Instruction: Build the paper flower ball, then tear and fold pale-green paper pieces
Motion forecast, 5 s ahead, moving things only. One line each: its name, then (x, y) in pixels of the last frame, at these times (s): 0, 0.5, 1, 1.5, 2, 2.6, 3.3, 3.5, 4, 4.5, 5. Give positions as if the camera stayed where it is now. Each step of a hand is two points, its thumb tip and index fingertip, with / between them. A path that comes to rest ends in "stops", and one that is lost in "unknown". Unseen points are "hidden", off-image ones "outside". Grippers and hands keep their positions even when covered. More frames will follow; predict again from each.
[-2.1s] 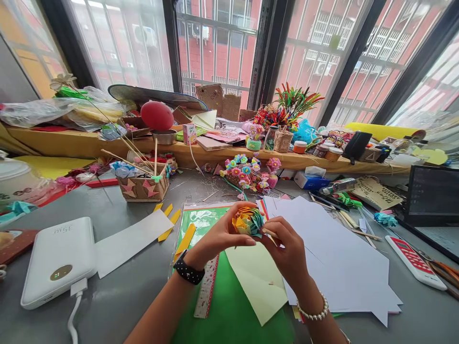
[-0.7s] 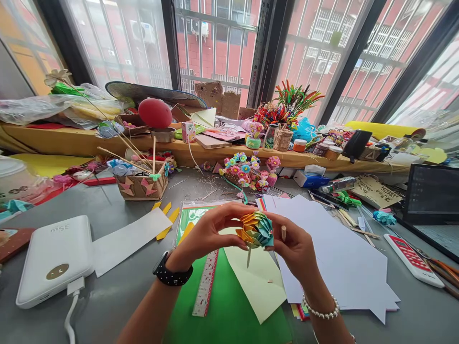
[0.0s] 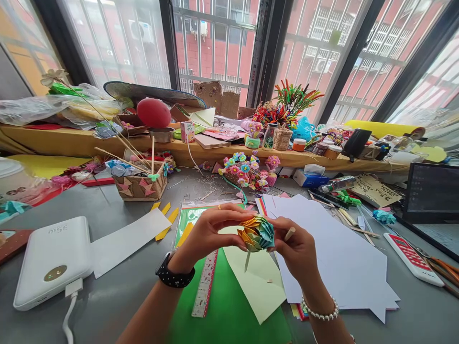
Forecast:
multicolored paper flower ball: (257, 233) (256, 232) (257, 233) (257, 231) (234, 210) (248, 222) (245, 218) (242, 232) (250, 228) (256, 222) (255, 222)
thin wooden stick: (280, 239) (278, 239) (281, 238) (283, 237) (269, 228) (263, 233) (268, 227) (264, 228) (264, 235) (282, 257) (280, 261)
left hand: (249, 251)/(253, 218) (250, 254)/(255, 216) (249, 254)/(252, 219) (251, 251)/(255, 215) (239, 223)/(235, 205) (251, 218)/(253, 229) (250, 227)/(251, 206) (242, 215)/(248, 217) (253, 233)/(259, 217) (258, 228)/(261, 221) (257, 228)/(260, 223)
right hand: (268, 238)/(263, 225) (263, 242)/(263, 221) (269, 239)/(264, 226) (269, 234)/(263, 223) (270, 226)/(261, 213) (260, 231)/(255, 227) (265, 227)/(264, 226) (260, 229)/(258, 227) (265, 226)/(259, 221) (270, 232)/(266, 228) (269, 235)/(265, 230)

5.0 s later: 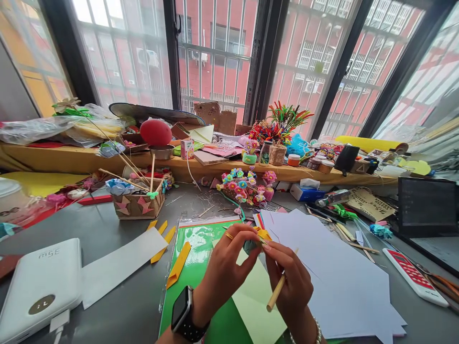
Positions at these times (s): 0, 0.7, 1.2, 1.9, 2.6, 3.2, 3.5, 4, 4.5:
multicolored paper flower ball: (255, 242) (255, 244) (241, 274) (243, 285) (243, 278) (244, 268) stops
thin wooden stick: (280, 284) (278, 284) (265, 265) (266, 262) (266, 257) (269, 251) (270, 260) (277, 273) (277, 270)
left hand: (257, 248)/(260, 243) (254, 247)/(259, 244) (247, 257)/(247, 261) (248, 266)/(244, 263) (250, 258)/(245, 258) (250, 249)/(246, 253) (251, 249)/(245, 252) (249, 248)/(247, 250) (246, 251)/(245, 252)
right hand: (268, 255)/(264, 250) (265, 256)/(261, 252) (253, 259)/(252, 259) (252, 263)/(252, 265) (254, 258)/(254, 258) (256, 253)/(249, 250) stops

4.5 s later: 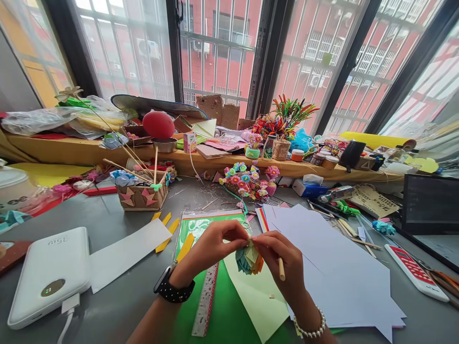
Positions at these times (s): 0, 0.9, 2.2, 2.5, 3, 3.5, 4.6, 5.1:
multicolored paper flower ball: (249, 259) (245, 266) (245, 258) (244, 257) (243, 243) (243, 240) (248, 235) (250, 236)
thin wooden stick: (280, 261) (274, 253) (273, 254) (274, 249) (272, 245) (267, 244) (274, 239) (276, 242)
left hand: (249, 242)/(249, 244) (249, 250)/(245, 248) (245, 241)/(249, 245) (249, 239)/(251, 238) (253, 254)/(254, 236) (257, 250)/(257, 229) (255, 249)/(254, 221) (259, 246)/(258, 221)
right hand: (260, 245)/(251, 242) (255, 250)/(251, 249) (257, 246)/(254, 248) (258, 245)/(257, 245) (259, 242)/(253, 236) (261, 241)/(256, 237) (264, 236)/(258, 229) (267, 237)/(259, 232)

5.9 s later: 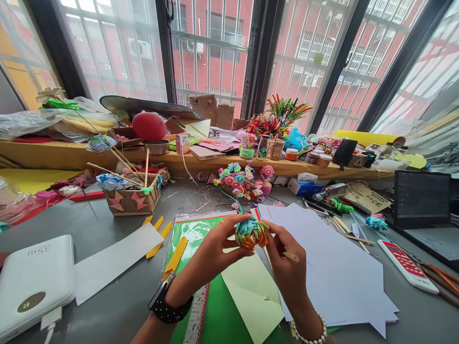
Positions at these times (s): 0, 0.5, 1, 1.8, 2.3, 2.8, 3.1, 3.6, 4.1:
multicolored paper flower ball: (250, 234) (244, 232) (237, 239) (238, 233) (242, 228) (245, 228) (245, 232) (245, 235) (239, 227)
thin wooden stick: (280, 250) (291, 253) (266, 277) (269, 266) (276, 254) (277, 253) (275, 258) (279, 267) (271, 242)
left hand: (253, 251)/(252, 219) (237, 239)/(245, 213) (232, 219)/(246, 218) (226, 216)/(248, 219) (248, 244)/(248, 215) (249, 241)/(250, 217) (249, 249)/(251, 218) (248, 252)/(252, 221) (242, 238)/(244, 213)
right hand: (266, 234)/(261, 224) (260, 244)/(258, 235) (246, 251)/(246, 252) (246, 248)/(247, 253) (253, 241)/(253, 249) (252, 242)/(255, 249) (253, 244)/(254, 254) (251, 252)/(252, 256) (277, 245)/(265, 243)

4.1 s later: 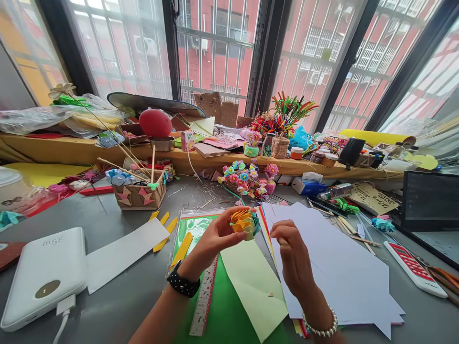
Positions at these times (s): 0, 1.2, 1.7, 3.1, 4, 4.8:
multicolored paper flower ball: (245, 224) (249, 225) (251, 226) (246, 231) (245, 227) (248, 234)
thin wooden stick: (277, 239) (272, 247) (272, 242) (290, 250) (290, 251) (286, 258)
left hand: (248, 234)/(250, 210) (254, 243)/(252, 216) (254, 236)/(252, 217) (249, 237)/(248, 240) (244, 234)/(245, 238) (247, 237)/(250, 243)
right hand: (283, 242)/(270, 240) (260, 240)/(257, 243) (264, 234)/(258, 243) (255, 239)/(251, 241) (253, 239)/(245, 235) (252, 237)/(252, 245)

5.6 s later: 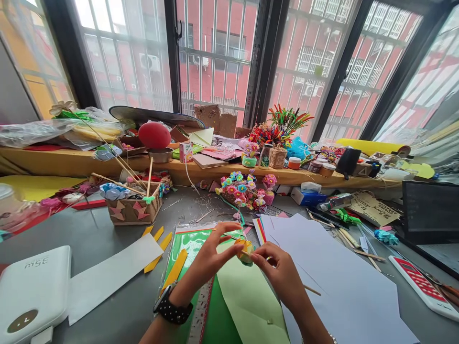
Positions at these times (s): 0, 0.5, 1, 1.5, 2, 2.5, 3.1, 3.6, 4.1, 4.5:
multicolored paper flower ball: (245, 251) (243, 249) (244, 249) (242, 243) (242, 242) (240, 242) (243, 241) (240, 241) (249, 248) (248, 248)
thin wooden stick: (285, 276) (273, 271) (269, 267) (266, 266) (270, 263) (269, 264) (268, 262) (272, 258) (276, 264) (275, 263)
left hand: (243, 245)/(244, 232) (243, 238)/(250, 239) (243, 238)/(248, 235) (244, 238)/(248, 234) (243, 238)/(245, 240) unknown
right hand: (251, 253)/(250, 263) (247, 259)/(249, 268) (247, 258)/(249, 266) (247, 257)/(249, 265) (251, 256)/(250, 263) (250, 255)/(251, 264) (250, 258)/(251, 264) (247, 270)/(259, 249) (252, 264)/(257, 237) (250, 267)/(256, 234)

